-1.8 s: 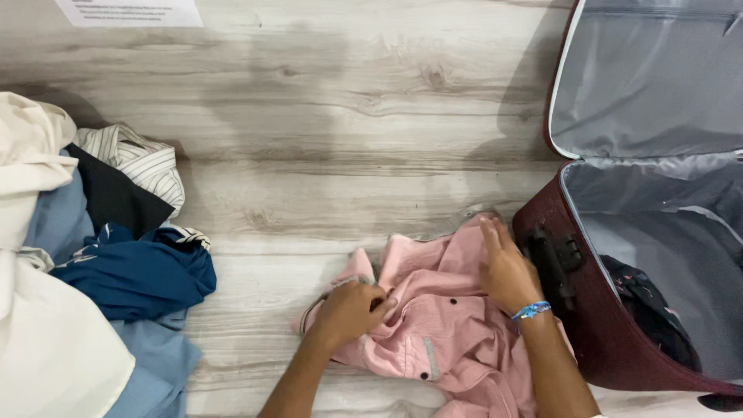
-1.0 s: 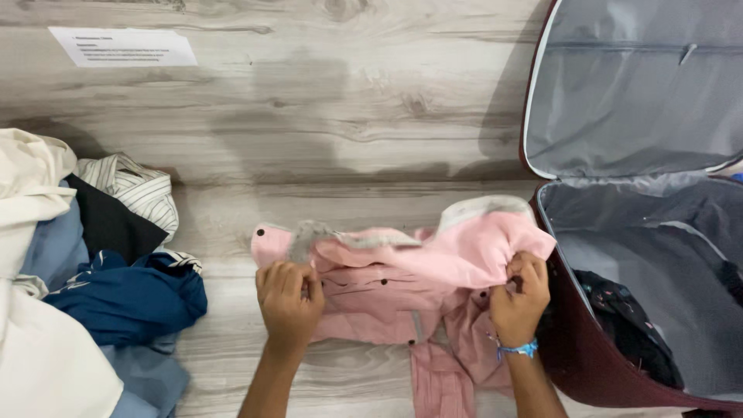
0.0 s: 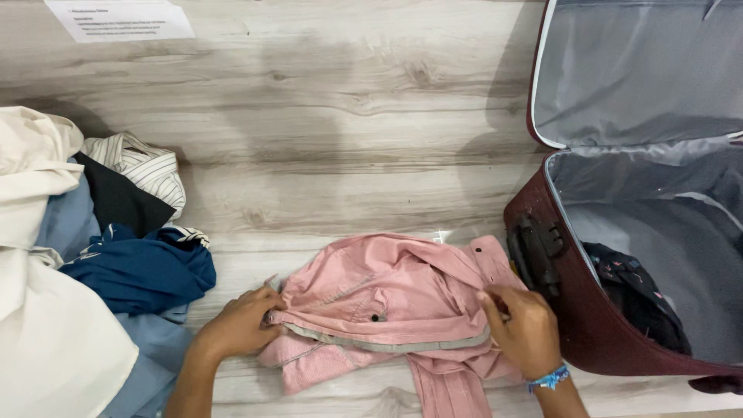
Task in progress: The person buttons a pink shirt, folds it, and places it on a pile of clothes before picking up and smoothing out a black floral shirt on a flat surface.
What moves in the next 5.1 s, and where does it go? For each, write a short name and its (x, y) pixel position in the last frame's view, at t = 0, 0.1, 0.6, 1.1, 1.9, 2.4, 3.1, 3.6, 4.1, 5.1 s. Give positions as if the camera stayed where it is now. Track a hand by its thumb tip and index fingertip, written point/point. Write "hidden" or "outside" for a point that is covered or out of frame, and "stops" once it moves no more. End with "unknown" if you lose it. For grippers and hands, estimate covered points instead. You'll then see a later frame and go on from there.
pink button-up shirt: (397, 308) (392, 308) (409, 299) (397, 308) (394, 309) (397, 311) stops
left hand: (283, 332)/(287, 307) (284, 317)/(288, 281) (412, 279)/(394, 245) (365, 274)/(357, 287) (382, 269)/(378, 253) (395, 272)/(391, 269) (414, 282)/(411, 269) (416, 283)/(411, 268) (412, 282)/(405, 275) (406, 280)/(404, 274)
right hand: (479, 301)/(487, 293) (474, 283)/(487, 261) (436, 274)/(431, 257) (470, 249)/(475, 238) (430, 279)/(427, 264) (431, 267)/(444, 243) (437, 288)/(424, 283) (431, 273)/(434, 268) (427, 281)/(420, 266) (415, 280)/(413, 271)

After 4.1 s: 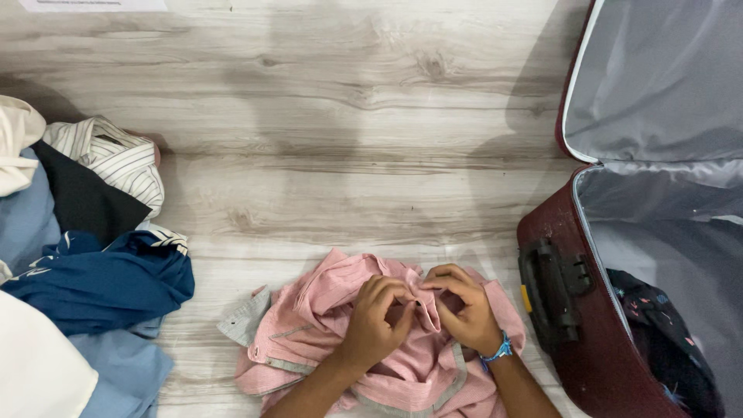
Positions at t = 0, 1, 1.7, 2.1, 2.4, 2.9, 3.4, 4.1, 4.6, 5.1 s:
pink button-up shirt: (401, 346) (396, 341) (395, 336) (398, 334) (401, 320) (398, 324) (415, 320) (419, 332) (416, 333) (411, 329)
left hand: (415, 306)/(408, 298) (408, 300)/(406, 293) (407, 302)/(408, 296) (411, 303)/(404, 296) (414, 320)/(398, 290) (405, 303)/(394, 276) (319, 303)/(329, 273) (322, 366)/(310, 332) (283, 354)/(275, 349) (383, 355)/(373, 347)
right hand: (433, 303)/(425, 286) (419, 302)/(417, 291) (417, 309)/(413, 295) (439, 297)/(432, 282) (513, 259)/(535, 237) (419, 305)/(420, 298) (482, 276)/(488, 269) (476, 295)/(488, 257) (490, 381)/(475, 355) (448, 363)/(453, 341)

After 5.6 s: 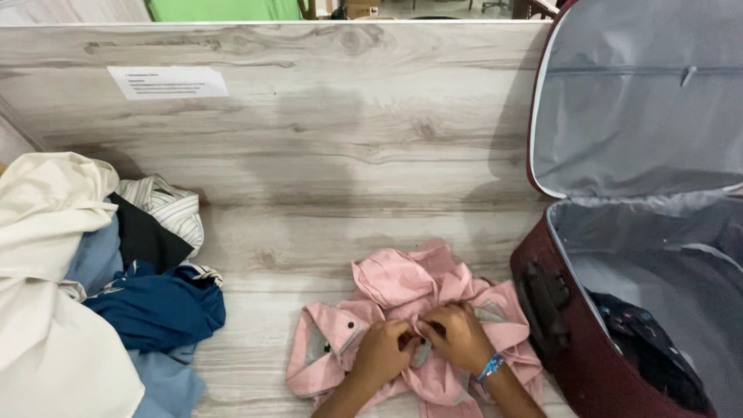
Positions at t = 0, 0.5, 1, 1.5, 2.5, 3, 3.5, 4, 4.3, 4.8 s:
pink button-up shirt: (416, 323) (413, 313) (416, 313) (413, 313) (404, 308) (404, 309) (402, 307) (409, 315) (413, 315) (409, 323)
left hand: (421, 343)/(412, 338) (420, 344)/(408, 338) (421, 338)/(415, 336) (414, 339)/(410, 340) (408, 333)/(400, 308) (403, 330)/(406, 314) (397, 334)/(405, 325) (394, 317)/(385, 285) (414, 377)/(398, 289) (371, 391)/(382, 295)
right hand: (419, 326)/(424, 324) (422, 326)/(425, 317) (425, 333)/(425, 323) (416, 334)/(421, 324) (423, 326)/(424, 315) (420, 329)/(430, 326) (416, 329)/(410, 314) (451, 307)/(456, 274) (449, 395)/(421, 306) (460, 328)/(448, 315)

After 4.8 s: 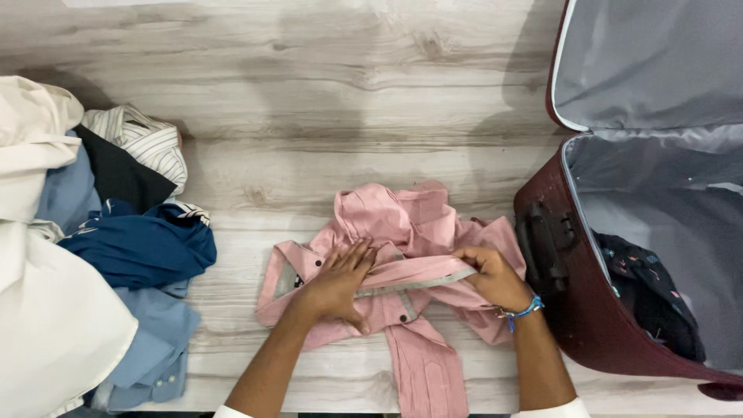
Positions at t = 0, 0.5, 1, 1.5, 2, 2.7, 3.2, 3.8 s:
pink button-up shirt: (404, 269) (402, 270) (402, 278) (404, 276) (392, 261) (393, 258) (390, 256) (388, 256)
left hand: (365, 335)/(375, 242) (335, 187)/(329, 174) (386, 335)/(383, 315) (395, 280)/(392, 269) (396, 281)/(394, 277) (396, 284)/(391, 275) (393, 280)/(390, 273) (390, 274)/(384, 270)
right hand: (456, 273)/(444, 261) (449, 188)/(450, 179) (414, 328)/(409, 309) (407, 271)/(403, 248) (399, 278)/(399, 259) (407, 275)/(407, 262) (405, 276)/(401, 257) (400, 277)/(397, 265)

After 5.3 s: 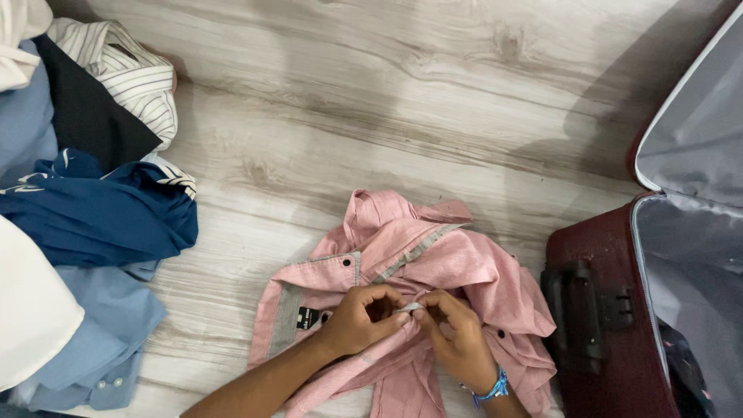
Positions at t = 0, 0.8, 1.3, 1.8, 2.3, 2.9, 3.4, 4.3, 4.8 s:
pink button-up shirt: (409, 296) (406, 297) (405, 295) (405, 297) (408, 299) (408, 301) (408, 305) (417, 311) (435, 330)
left hand: (406, 320)/(405, 310) (405, 330)/(401, 309) (404, 325)/(390, 315) (399, 315)/(392, 309) (402, 321)/(396, 314) (401, 321)/(390, 311) (398, 344)/(387, 333) (390, 306)/(398, 282) (275, 336)/(243, 302)
right hand: (417, 313)/(418, 306) (412, 315)/(416, 314) (411, 323)/(412, 315) (409, 316)/(415, 307) (412, 318)/(416, 306) (412, 324)/(415, 313) (423, 330)/(419, 322) (406, 334)/(416, 334) (472, 324)/(463, 326)

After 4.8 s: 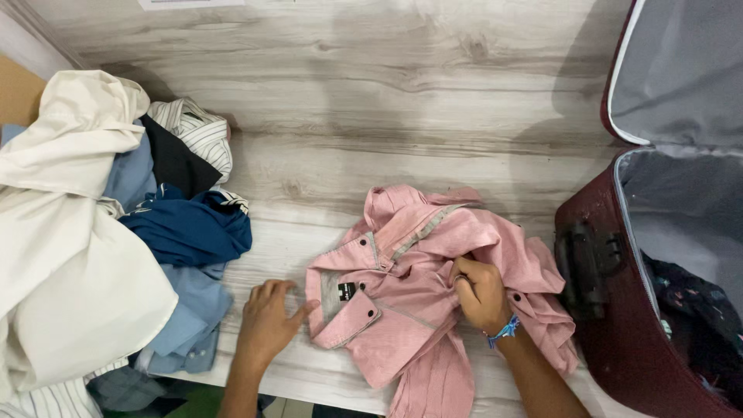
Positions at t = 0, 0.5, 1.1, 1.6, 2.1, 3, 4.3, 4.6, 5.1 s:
pink button-up shirt: (432, 284) (443, 284) (430, 257) (424, 272) (385, 316) (489, 345) (305, 247) outside (67, 193)
left hand: (312, 300)/(288, 278) (350, 258)/(347, 241) (262, 191)/(283, 148) (295, 168)/(317, 186) (436, 378)/(436, 346) (405, 393)/(371, 315) (81, 243)/outside (14, 237)/outside (135, 217)/(106, 170)
right hand: (461, 276)/(455, 280) (462, 263)/(470, 251) (577, 175)/(575, 151) (580, 198)/(579, 204) (443, 379)/(434, 352) (579, 322)/(578, 263) (466, 113)/(464, 87) (252, 37)/outside (612, 292)/(645, 223)

